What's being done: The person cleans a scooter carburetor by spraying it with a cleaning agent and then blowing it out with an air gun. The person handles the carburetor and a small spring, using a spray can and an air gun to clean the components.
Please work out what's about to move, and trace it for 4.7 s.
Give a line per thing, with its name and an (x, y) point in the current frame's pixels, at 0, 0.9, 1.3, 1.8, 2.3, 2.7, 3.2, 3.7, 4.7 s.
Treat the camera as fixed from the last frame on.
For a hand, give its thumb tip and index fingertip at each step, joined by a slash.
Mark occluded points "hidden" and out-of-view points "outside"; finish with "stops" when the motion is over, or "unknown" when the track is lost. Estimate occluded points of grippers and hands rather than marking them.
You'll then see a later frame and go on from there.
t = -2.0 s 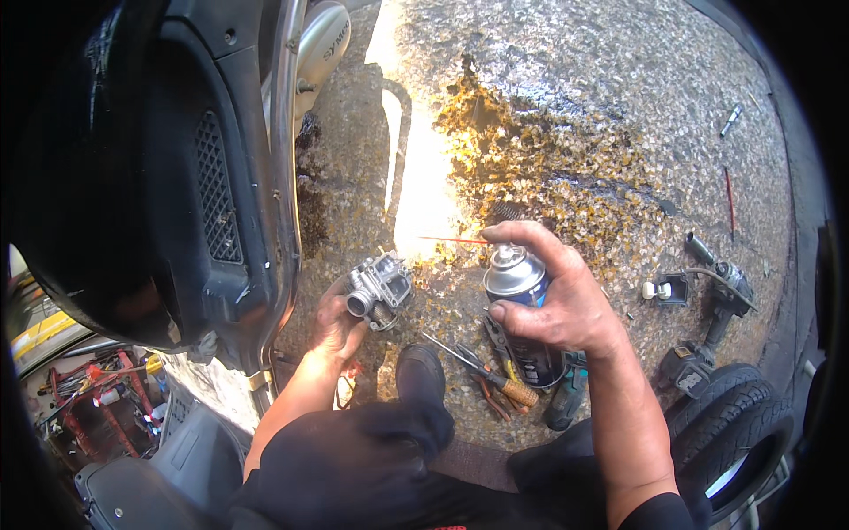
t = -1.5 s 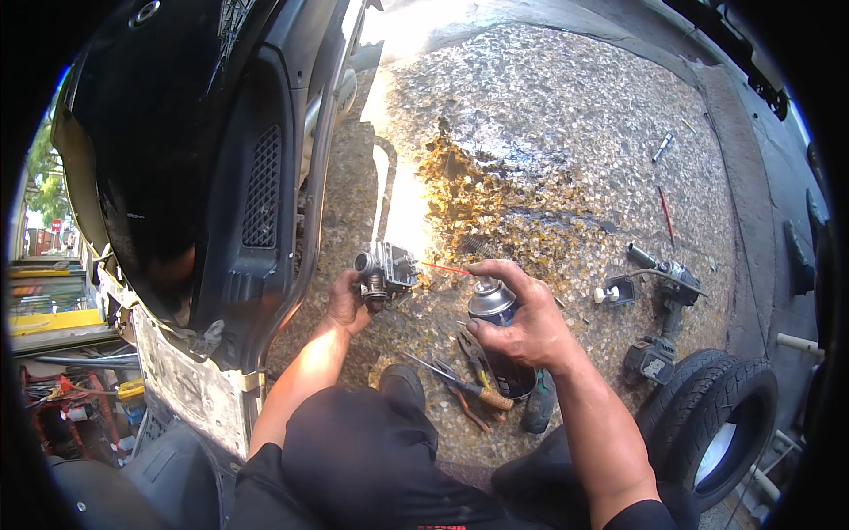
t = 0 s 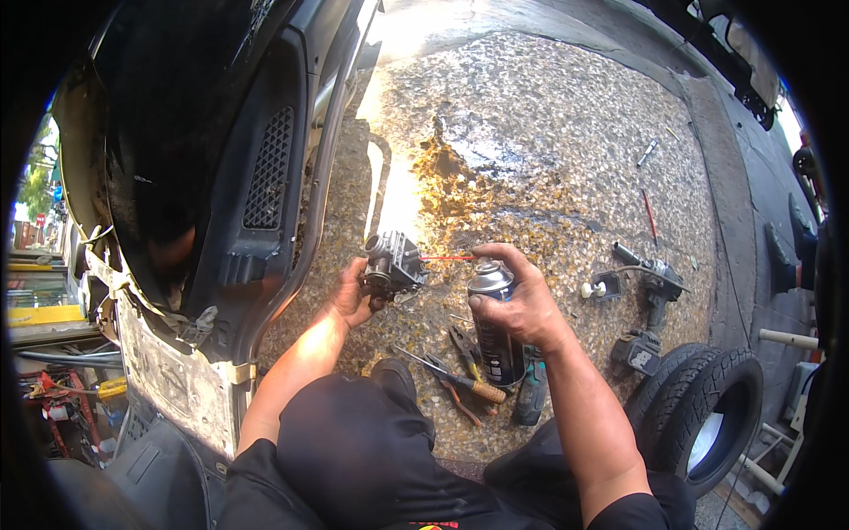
metal carburetor: (393, 264) (395, 272) (394, 271) (395, 265) (393, 255) (389, 243) (403, 244) (381, 231) (373, 238)
spray can with red straw: (496, 325) (497, 326) (503, 322) (467, 320) (474, 324) (469, 324) (450, 329) (459, 332) (476, 319)
left hand: (362, 253)/(385, 257) (355, 258)/(393, 265) (356, 257)/(391, 265) (364, 249)/(392, 257) (361, 240)/(388, 251) (358, 231)/(380, 240) (370, 232)/(397, 242) (352, 222)/(387, 236) (343, 226)/(383, 240)
right hand: (471, 305)/(473, 256) (477, 299)/(480, 257) (477, 301)/(481, 252) (442, 325)/(433, 273) (451, 324)/(441, 271) (445, 328)/(435, 272) (429, 334)/(414, 281) (436, 338)/(427, 287) (450, 320)/(445, 266)

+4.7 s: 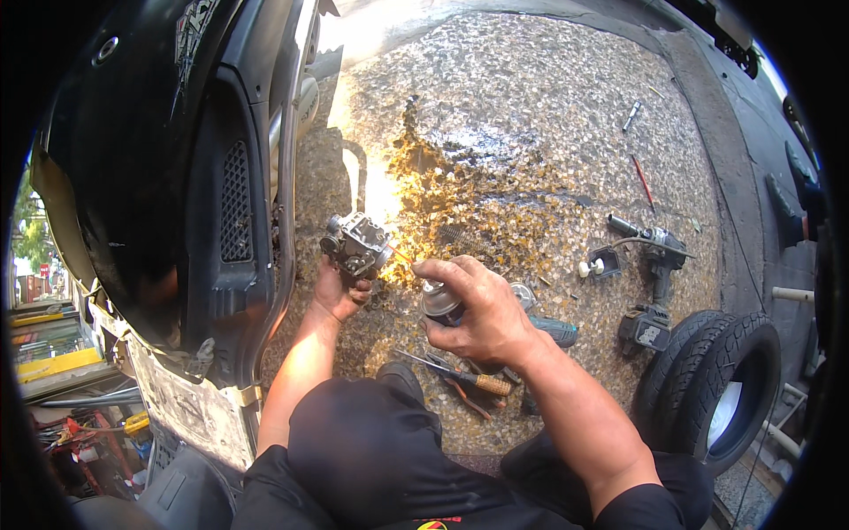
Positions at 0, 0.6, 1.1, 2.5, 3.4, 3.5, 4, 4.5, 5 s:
metal carburetor: (358, 246) (358, 250) (368, 258) (379, 262) (379, 259) (379, 259) (383, 271) stops
left hand: (327, 239)/(369, 247) (322, 245)/(364, 253) (334, 243)/(376, 247) (354, 249)/(377, 254) (359, 256)/(353, 244) (360, 256)/(348, 240) (371, 269)/(350, 255) (366, 274)/(363, 245) (365, 269)/(376, 248)
right hand: (435, 323)/(421, 270) (429, 336)/(408, 286) (437, 319)/(421, 265) (441, 323)/(424, 261) (447, 325)/(428, 268) (449, 320)/(433, 262) (444, 316)/(433, 263) (438, 326)/(427, 278) (430, 326)/(417, 279)

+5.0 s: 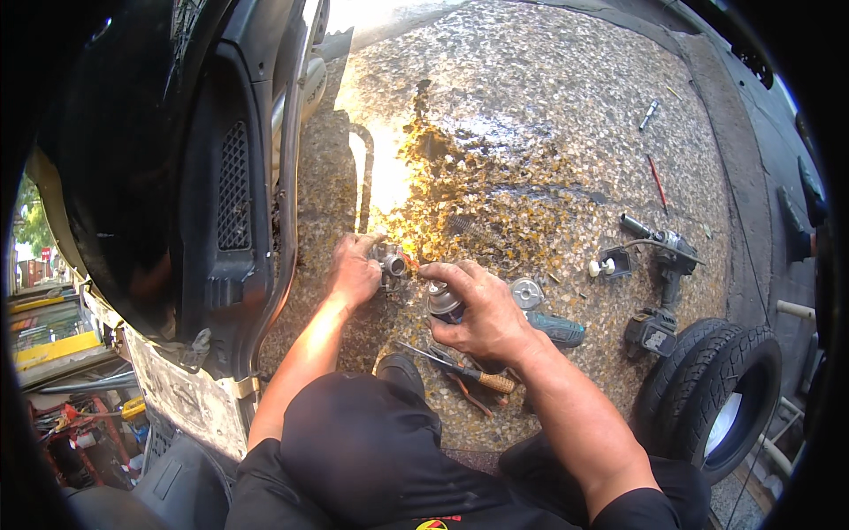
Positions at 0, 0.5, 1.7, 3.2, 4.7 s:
metal carburetor: (387, 264) (381, 289) (376, 289) (375, 247) (377, 251)
left hand: (369, 257)/(381, 236) (381, 298)/(373, 273) (353, 288)/(358, 279) (367, 259)/(355, 243) (362, 268)/(357, 247)
right hand: (436, 321)/(425, 272) (447, 318)/(439, 266) (449, 317)/(441, 267) (450, 310)/(448, 258) (437, 310)/(430, 257)

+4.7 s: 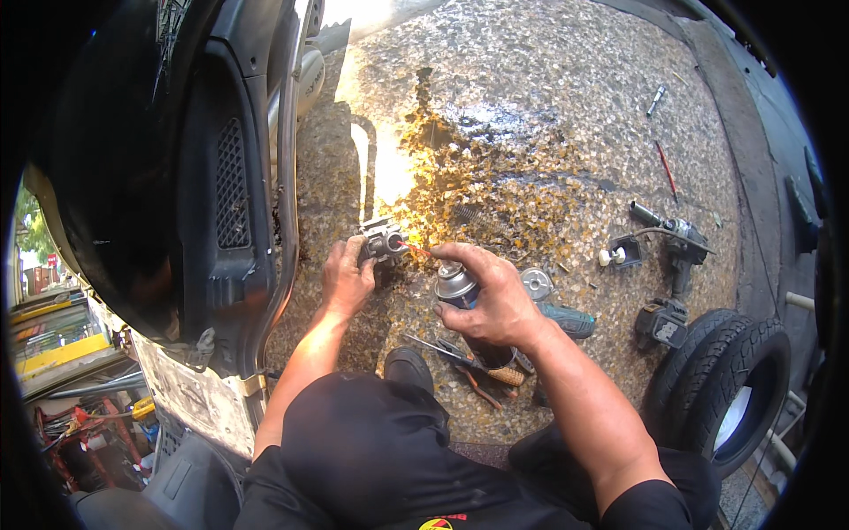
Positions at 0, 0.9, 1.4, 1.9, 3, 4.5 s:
metal carburetor: (382, 242) (389, 229) (390, 229) (389, 231) (386, 205) (384, 202)
spray can with red straw: (474, 313) (478, 303) (469, 300) (469, 296) (474, 291) (484, 292)
left hand: (367, 261)/(362, 239) (382, 217)/(368, 241) (384, 223)/(370, 224) (384, 227)/(372, 226) (378, 204)/(369, 212) (370, 218)/(363, 203)
right hand: (444, 303)/(435, 248) (450, 292)/(450, 238) (443, 297)/(437, 245) (440, 291)/(434, 241) (445, 288)/(442, 230) (451, 285)/(450, 225)

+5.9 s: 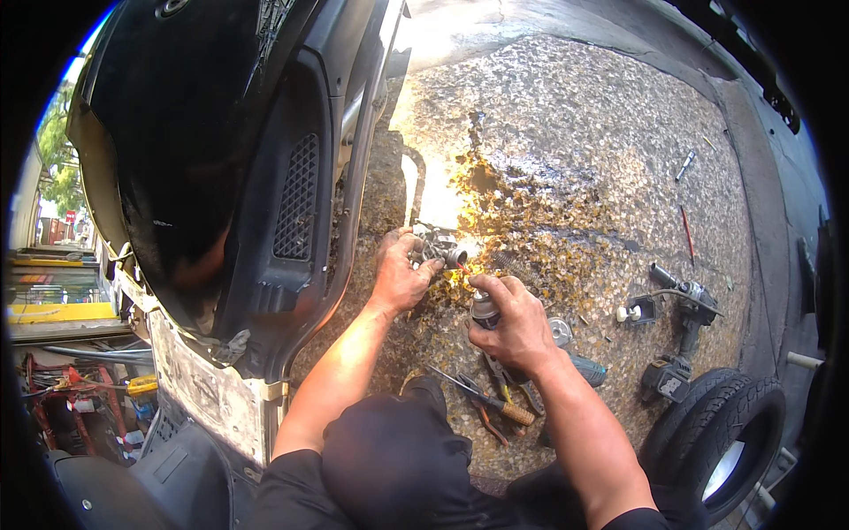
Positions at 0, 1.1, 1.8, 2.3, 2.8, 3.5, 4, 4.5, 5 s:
metal carburetor: (436, 249) (430, 248) (435, 249) (438, 253) (438, 257) (436, 253) (431, 247) (423, 238) (423, 239)
spray can with red straw: (497, 329) (506, 340) (502, 340) (501, 335) (500, 331) (522, 326) (521, 331) (488, 353) (478, 356)
left hand: (436, 263)/(421, 249) (406, 251)/(402, 248) (421, 257)/(414, 249) (432, 270)/(421, 251) (437, 279)/(433, 257) (428, 274)/(421, 257) (414, 256)/(408, 250) (404, 237)/(402, 240) (398, 225)/(408, 226)
right hand: (478, 327)/(473, 281) (478, 336)/(484, 282) (475, 333)/(475, 281) (473, 330)/(474, 278) (473, 326)/(474, 274) (494, 319)/(504, 265) (495, 322)/(501, 271) (462, 355)/(460, 303) (454, 357)/(449, 310)

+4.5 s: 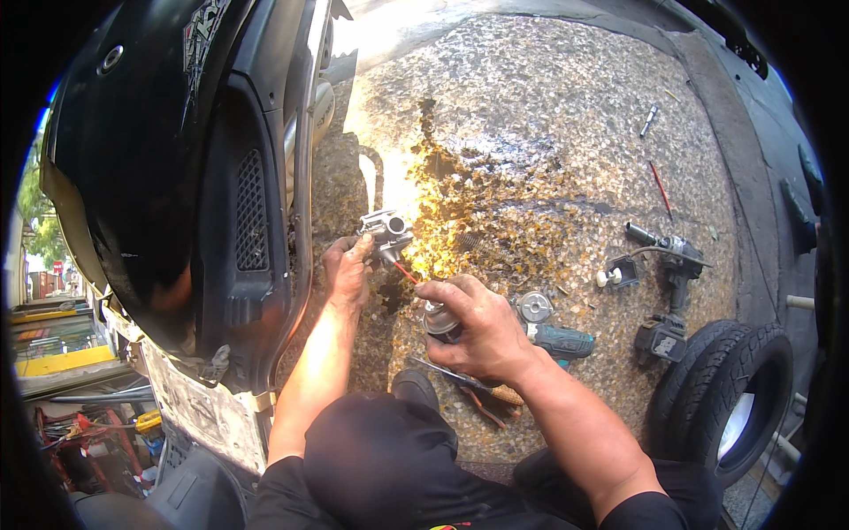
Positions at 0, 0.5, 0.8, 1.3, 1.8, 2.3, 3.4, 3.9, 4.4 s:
metal carburetor: (386, 232) (387, 233) (384, 233) (417, 151) (421, 145) (422, 152) (410, 176) (415, 189) (418, 192)
spray can with red straw: (458, 337) (449, 341) (459, 340) (497, 306) (527, 277) (514, 266) (493, 289) (476, 290) (476, 291)
left hand: (367, 234)/(366, 238) (359, 224)/(370, 223) (351, 230)/(364, 230) (377, 209)/(359, 202) (425, 146)/(393, 127) (413, 146)/(405, 139) (422, 191)/(386, 165) (425, 209)/(392, 173) (429, 212)/(394, 178)
right hand: (433, 342)/(420, 289) (425, 345)/(411, 298) (435, 340)/(425, 291) (473, 294)/(477, 242) (505, 272)/(524, 214) (488, 261)/(506, 200) (468, 274)/(473, 215) (448, 283)/(445, 226) (446, 284)/(442, 226)

